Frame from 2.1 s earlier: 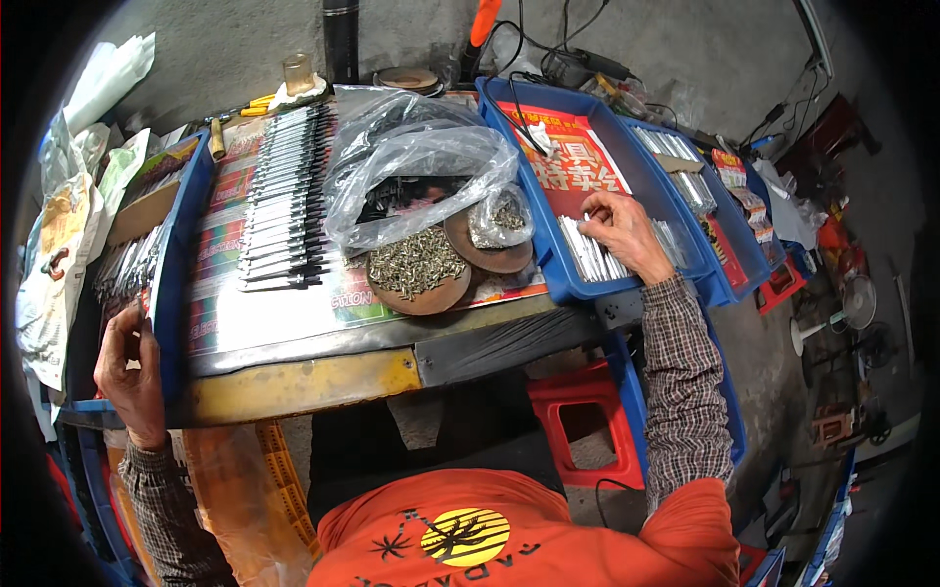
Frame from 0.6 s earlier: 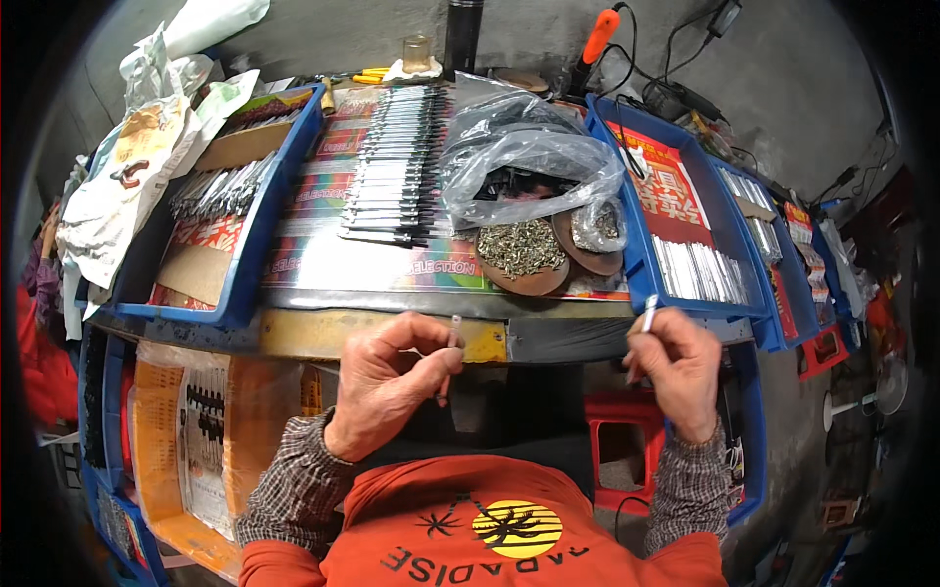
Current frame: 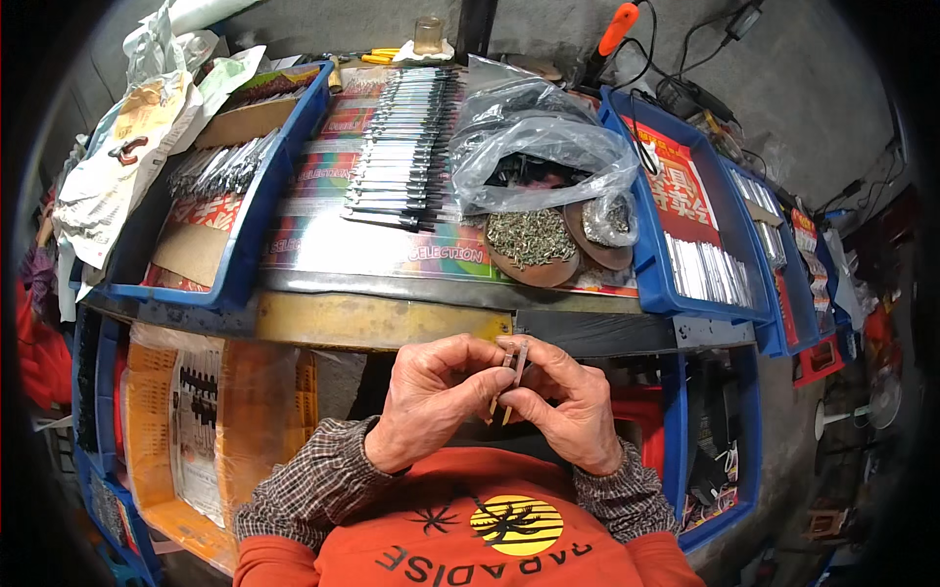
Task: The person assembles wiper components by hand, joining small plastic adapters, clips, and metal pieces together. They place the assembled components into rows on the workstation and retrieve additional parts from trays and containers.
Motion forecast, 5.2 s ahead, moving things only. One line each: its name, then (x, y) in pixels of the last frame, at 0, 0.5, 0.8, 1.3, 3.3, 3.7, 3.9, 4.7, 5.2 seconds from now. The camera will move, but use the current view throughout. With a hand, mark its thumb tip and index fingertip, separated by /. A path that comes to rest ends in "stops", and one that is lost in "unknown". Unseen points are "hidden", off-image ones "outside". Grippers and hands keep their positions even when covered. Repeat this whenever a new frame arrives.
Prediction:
slim silver metal arm: (505, 365) (507, 360) (508, 361) (507, 358) (472, 334) (469, 333) (468, 333) (480, 363) (488, 390)
shiny white-silver metal arm: (517, 374) (515, 368) (516, 368) (514, 367) (475, 342) (472, 341) (471, 339) (483, 370) (499, 391)
black plastic adapter: hidden hidden hidden hidden hidden hidden hidden (525, 336) (523, 375)
left hand: (506, 372)/(511, 364) (506, 370)/(512, 363) (507, 371)/(512, 365) (507, 368)/(514, 360) (464, 352)/(461, 335) (458, 351)/(456, 334) (458, 351)/(455, 335) (471, 377)/(469, 361) (491, 399)/(493, 383)
right hand: (500, 395)/(504, 335) (500, 393)/(502, 332) (501, 392)/(505, 331) (502, 390)/(503, 331) (537, 179)/(542, 176) (532, 175)/(540, 170) (537, 177)/(541, 171) (539, 332)/(529, 318) (540, 368)/(527, 358)

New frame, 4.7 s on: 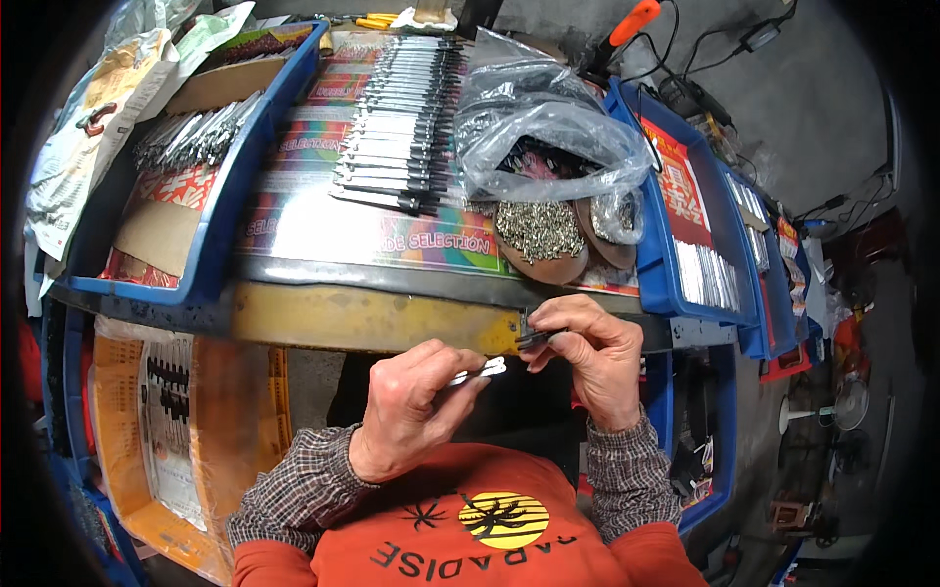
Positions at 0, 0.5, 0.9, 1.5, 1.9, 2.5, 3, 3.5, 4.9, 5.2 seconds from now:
slim silver metal arm: (486, 365) (493, 393) (502, 407) (501, 423) (493, 430) (491, 432) (493, 425) (500, 390) (487, 382) (493, 388)
shiny white-silver metal arm: (489, 373) (504, 394) (508, 411) (504, 428) (496, 434) (493, 436) (495, 429) (502, 395) (489, 388) (495, 393)
black plastic adapter: (535, 339) (530, 378) (523, 402) (516, 418) (506, 428) (502, 433) (503, 426) (515, 390) (501, 383) (507, 387)
left hand: (474, 379)/(475, 364) (495, 401)/(498, 386) (501, 416)/(505, 401) (488, 434)/(494, 419) (486, 441)/(489, 425) (485, 443)/(485, 430) (481, 435)/(488, 421) (485, 403)/(493, 387) (474, 395)/(481, 379) (480, 400)/(486, 385)
right hand: (550, 335)/(540, 320) (548, 372)/(534, 360) (536, 389)/(521, 384) (509, 429)/(508, 408) (507, 435)/(502, 416) (502, 437)/(498, 423) (503, 431)/(501, 415) (615, 334)/(624, 319) (551, 295)/(573, 260) (552, 294)/(571, 265)

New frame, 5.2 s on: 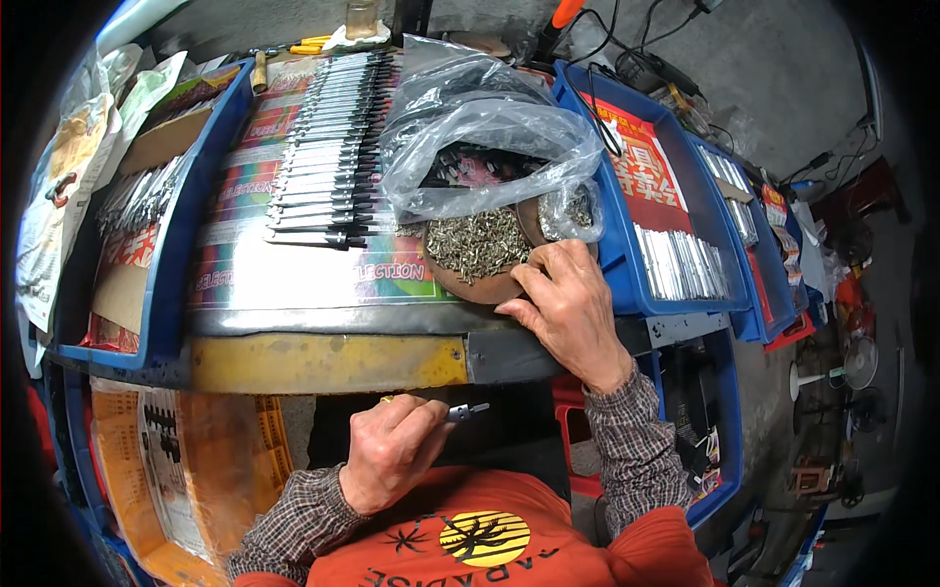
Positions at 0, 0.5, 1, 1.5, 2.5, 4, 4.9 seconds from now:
right hand: (503, 307)/(519, 275) (510, 308)/(517, 298) (473, 421)/(476, 408) (474, 425)/(470, 410) (483, 398)/(481, 392) (462, 411)/(465, 401) (467, 425)/(463, 408)

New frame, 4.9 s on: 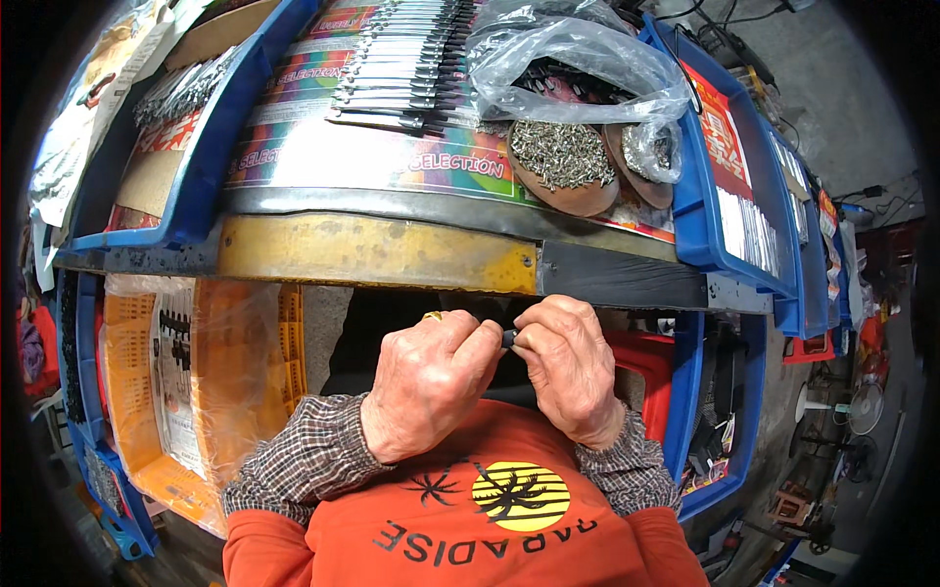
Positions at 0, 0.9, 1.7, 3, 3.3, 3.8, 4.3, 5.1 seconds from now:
black plastic adapter: (508, 338) (438, 179) outside hidden hidden hidden hidden hidden
left hand: (485, 353)/(491, 336) (413, 194)/(416, 176) (410, 3)/outside outside outside (232, 49)/(227, 50) (256, 135)/(247, 131) (219, 118)/(219, 111)
right hand: (520, 348)/(524, 326) (541, 276)/(550, 249) (527, 303)/(531, 277) (534, 312)/(534, 284) (538, 296)/(541, 281) (553, 260)/(555, 251) (564, 243)/(563, 236) (629, 262)/(636, 259)

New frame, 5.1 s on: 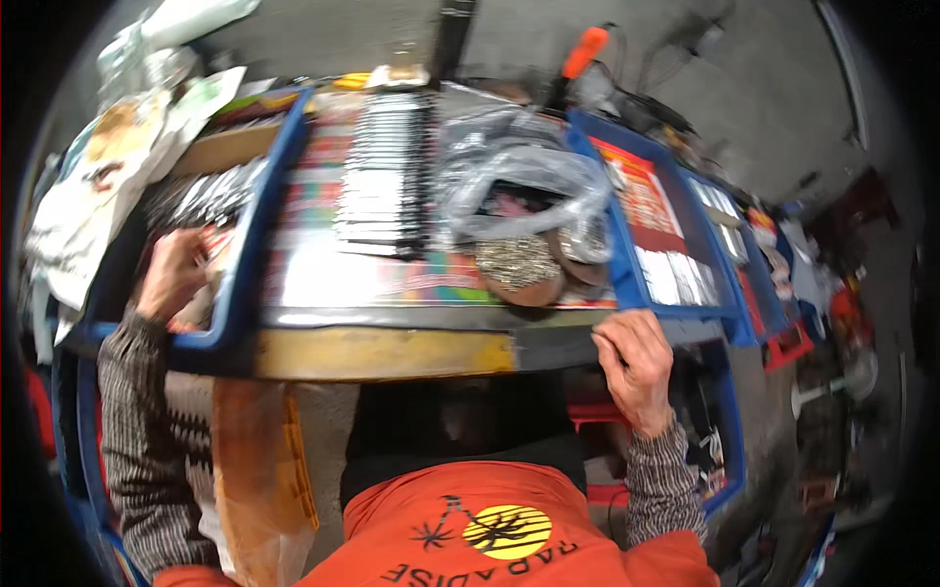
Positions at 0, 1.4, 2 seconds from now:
slim silver metal arm: hidden (317, 258) (369, 295)
left hand: (210, 260)/(210, 253) (303, 279)/(308, 273) (362, 319)/(366, 312)
right hand: (601, 337)/(605, 330) (672, 267)/(676, 261) (674, 274)/(681, 264)

